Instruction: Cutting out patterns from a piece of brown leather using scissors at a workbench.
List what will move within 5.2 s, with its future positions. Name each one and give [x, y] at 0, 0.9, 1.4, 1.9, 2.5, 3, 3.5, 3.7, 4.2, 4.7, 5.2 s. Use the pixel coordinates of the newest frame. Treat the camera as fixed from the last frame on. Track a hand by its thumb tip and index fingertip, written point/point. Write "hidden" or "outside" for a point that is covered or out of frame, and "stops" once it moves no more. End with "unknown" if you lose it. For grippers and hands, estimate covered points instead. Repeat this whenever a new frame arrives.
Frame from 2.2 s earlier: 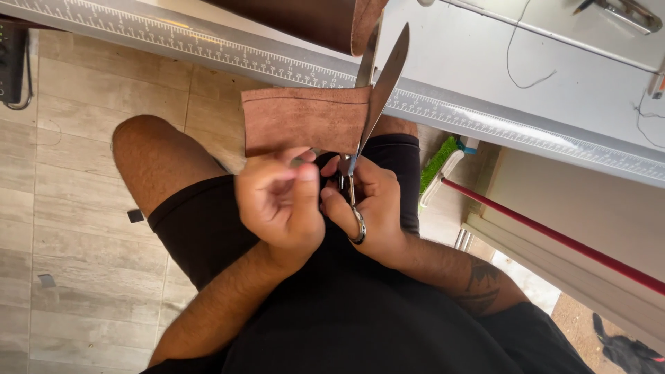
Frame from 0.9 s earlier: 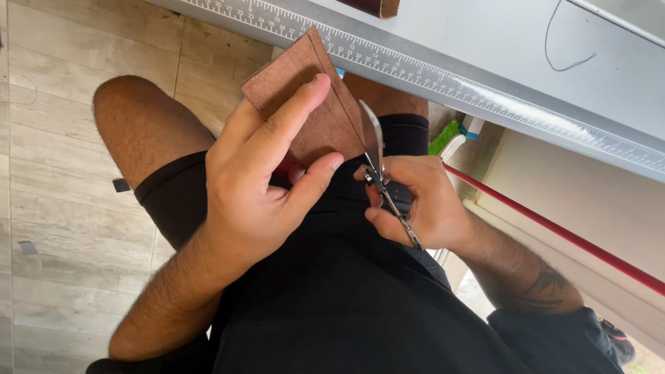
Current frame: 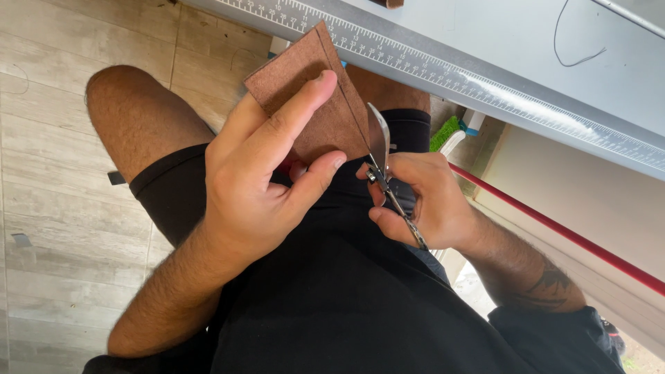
large metal scissors: [380, 176] [382, 180] [379, 178] [377, 183] [363, 189] [363, 184] [363, 181] [363, 184] [365, 190] [367, 183] [367, 184]
small rectangular leather piece: [310, 102] [307, 101] [304, 99] [305, 106] [298, 124] [312, 120] [313, 120] [311, 120] [316, 130] [323, 135] [320, 135]
left hand: [336, 142]/[323, 84] [339, 148]/[317, 85] [336, 145]/[309, 83] [334, 149]/[278, 69] [285, 115]/[276, 96] [300, 111]/[301, 123] [301, 110]/[299, 141] [299, 112]/[296, 148] [302, 120]/[302, 139] [314, 126]/[307, 162] [312, 126]/[310, 153]
right hand: [371, 208]/[361, 179] [374, 205]/[368, 187] [377, 204]/[369, 190] [376, 206]/[368, 192] [359, 212]/[354, 200] [356, 210]/[350, 192] [358, 205]/[351, 190] [360, 206]/[352, 192] [357, 209]/[353, 198] [359, 209]/[367, 207] [359, 205]/[353, 190]

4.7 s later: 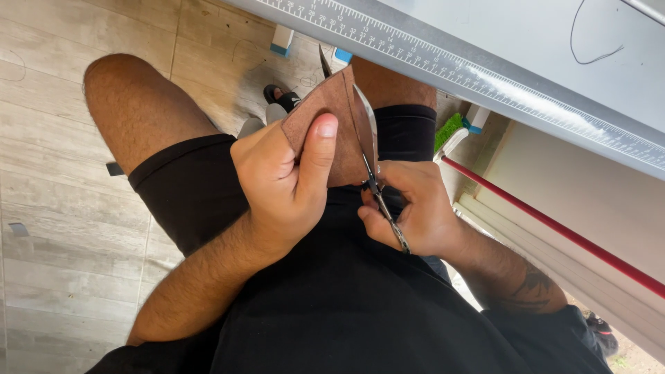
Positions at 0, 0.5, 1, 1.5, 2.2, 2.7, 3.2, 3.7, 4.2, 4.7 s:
large metal scissors: [373, 180] [373, 181] [372, 185] [373, 179] [370, 180] [372, 175] [373, 175] [376, 174] [377, 165] [377, 171]
small rectangular leather piece: [330, 130] [328, 130] [327, 142] [335, 145] [333, 147] [340, 152] [341, 155] [340, 162] [344, 167] [343, 172]
left hand: [322, 121]/[313, 157] [320, 121]/[316, 149] [325, 120]/[337, 121] [334, 120]/[333, 145] [330, 118]/[331, 139] [338, 125]/[337, 148] [339, 128]/[338, 150] [343, 102]/[336, 127] [346, 111]/[340, 133] [346, 116]/[340, 139]
right hand: [364, 207]/[372, 205] [364, 202]/[358, 187] [363, 203]/[362, 194] [361, 205]/[372, 203] [365, 200]/[370, 199] [361, 199]/[377, 198] [366, 195]/[370, 195] [367, 197]/[384, 199] [352, 193]/[386, 193] [357, 192]/[373, 191]

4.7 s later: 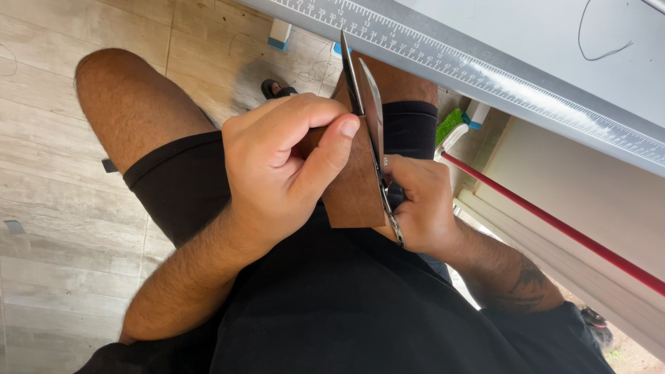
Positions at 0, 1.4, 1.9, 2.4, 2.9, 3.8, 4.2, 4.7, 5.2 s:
large metal scissors: [380, 169] [385, 153] [350, 151] [383, 161] [381, 156] [441, 142] [482, 162] [503, 98] [499, 102]
right hand: [359, 191]/[376, 190] [360, 177]/[363, 157] [337, 177]/[339, 155] [359, 180]/[361, 161] [346, 183]/[350, 150] [378, 171]/[401, 139] [415, 178]/[436, 151] [436, 121]/[461, 96] [430, 118]/[460, 95]

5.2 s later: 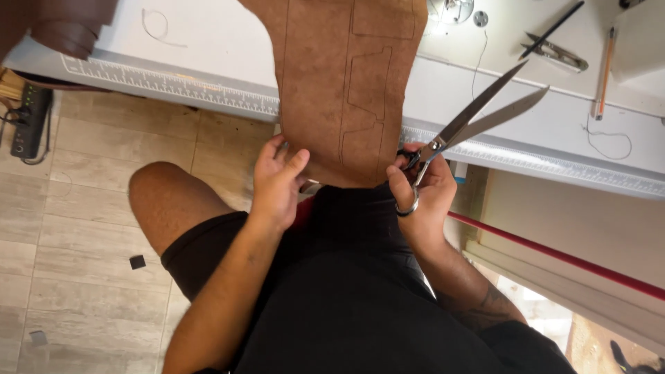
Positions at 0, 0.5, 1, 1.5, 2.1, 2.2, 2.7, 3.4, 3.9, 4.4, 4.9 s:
large metal scissors: [433, 148] [439, 194] [393, 232] [400, 233] [399, 232] [399, 233] [396, 236] [394, 237] [393, 233] [392, 233] [394, 227]
large leather sheet with traced patterns: [343, 62] [342, 106] [346, 144] [346, 164] [344, 171] [346, 173] [345, 176] stops
left hand: [309, 152]/[288, 134] [370, 181]/[361, 170] [394, 196]/[369, 179] [395, 203]/[379, 196] [397, 208]/[385, 204] [396, 209]/[384, 205] [393, 206]/[385, 215] [389, 204]/[375, 203] [387, 195]/[369, 189] [386, 195]/[367, 186] [386, 199]/[365, 192]
right hand: [389, 166]/[407, 148] [404, 215]/[415, 194] [375, 260]/[377, 246] [381, 254]/[386, 252] [381, 256]/[385, 249] [382, 257]/[384, 250] [382, 260]/[383, 249] [382, 261]/[383, 252] [378, 258]/[379, 244] [379, 257]/[380, 248] [379, 252]/[379, 240]

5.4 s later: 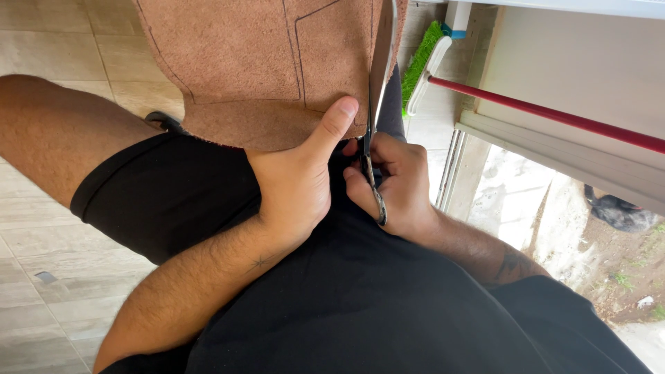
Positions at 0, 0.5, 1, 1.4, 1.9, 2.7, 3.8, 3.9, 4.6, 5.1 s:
large metal scissors: [368, 135] [371, 135] [374, 120] [376, 118] [376, 120] [374, 113] [372, 109] [372, 108] [374, 107] [374, 99]
large leather sheet with traced patterns: [273, 64] [279, 63] [273, 67] [273, 69] [273, 69] [272, 77] [268, 81] stops
left hand: [349, 98]/[327, 116] [312, 108]/[258, 70] [311, 109]/[247, 75] [311, 111]/[244, 77] [311, 112]/[243, 76] [309, 128]/[241, 93] [305, 135]/[238, 99] [305, 134]/[240, 100] [305, 136]/[243, 101] [304, 142]/[240, 104]
right hand: [352, 171]/[351, 158] [351, 171]/[350, 158] [354, 161]/[374, 164] [356, 159]/[376, 162] [356, 160]/[371, 166] [359, 155]/[378, 161] [351, 151]/[374, 157] [353, 152]/[371, 156] [340, 148]/[368, 156] [346, 142]/[370, 149]

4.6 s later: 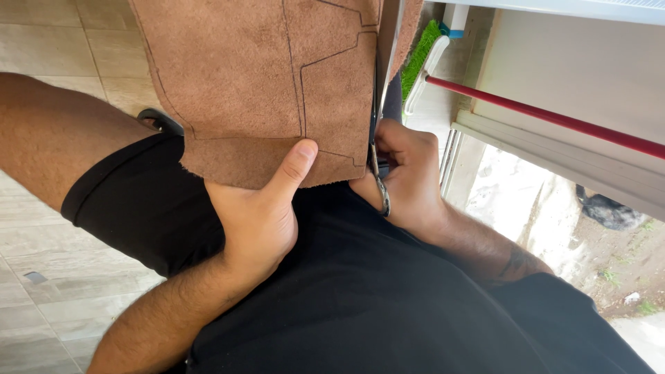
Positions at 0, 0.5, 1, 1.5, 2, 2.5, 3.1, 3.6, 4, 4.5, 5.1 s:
large metal scissors: [376, 112] [376, 104] [375, 107] [369, 133] [364, 117] [345, 97] [345, 98] [359, 100] [345, 95] [346, 95] [318, 91]
large leather sheet with traced patterns: [270, 85] [270, 89] [269, 89] [263, 85] [221, 58] [209, 58] [208, 63] [207, 63] [207, 58] [202, 58] [202, 59]
left hand: [307, 142]/[243, 106] [305, 148]/[240, 109] [304, 149]/[239, 110] [288, 153]/[236, 118] [245, 149]/[187, 118] [224, 158]/[178, 127] [220, 159]/[168, 130] [219, 159]/[170, 132] [220, 160]/[167, 131] [216, 160]/[169, 133] [223, 165]/[175, 134]
right hand: [342, 154]/[370, 162] [347, 148]/[372, 155] [349, 147]/[375, 160] [361, 176]/[360, 165] [369, 163]/[367, 151] [366, 132]/[357, 127] [372, 126]/[355, 123] [388, 125]/[371, 120] [372, 122]/[358, 118] [378, 123]/[357, 116] [349, 125]/[334, 113]

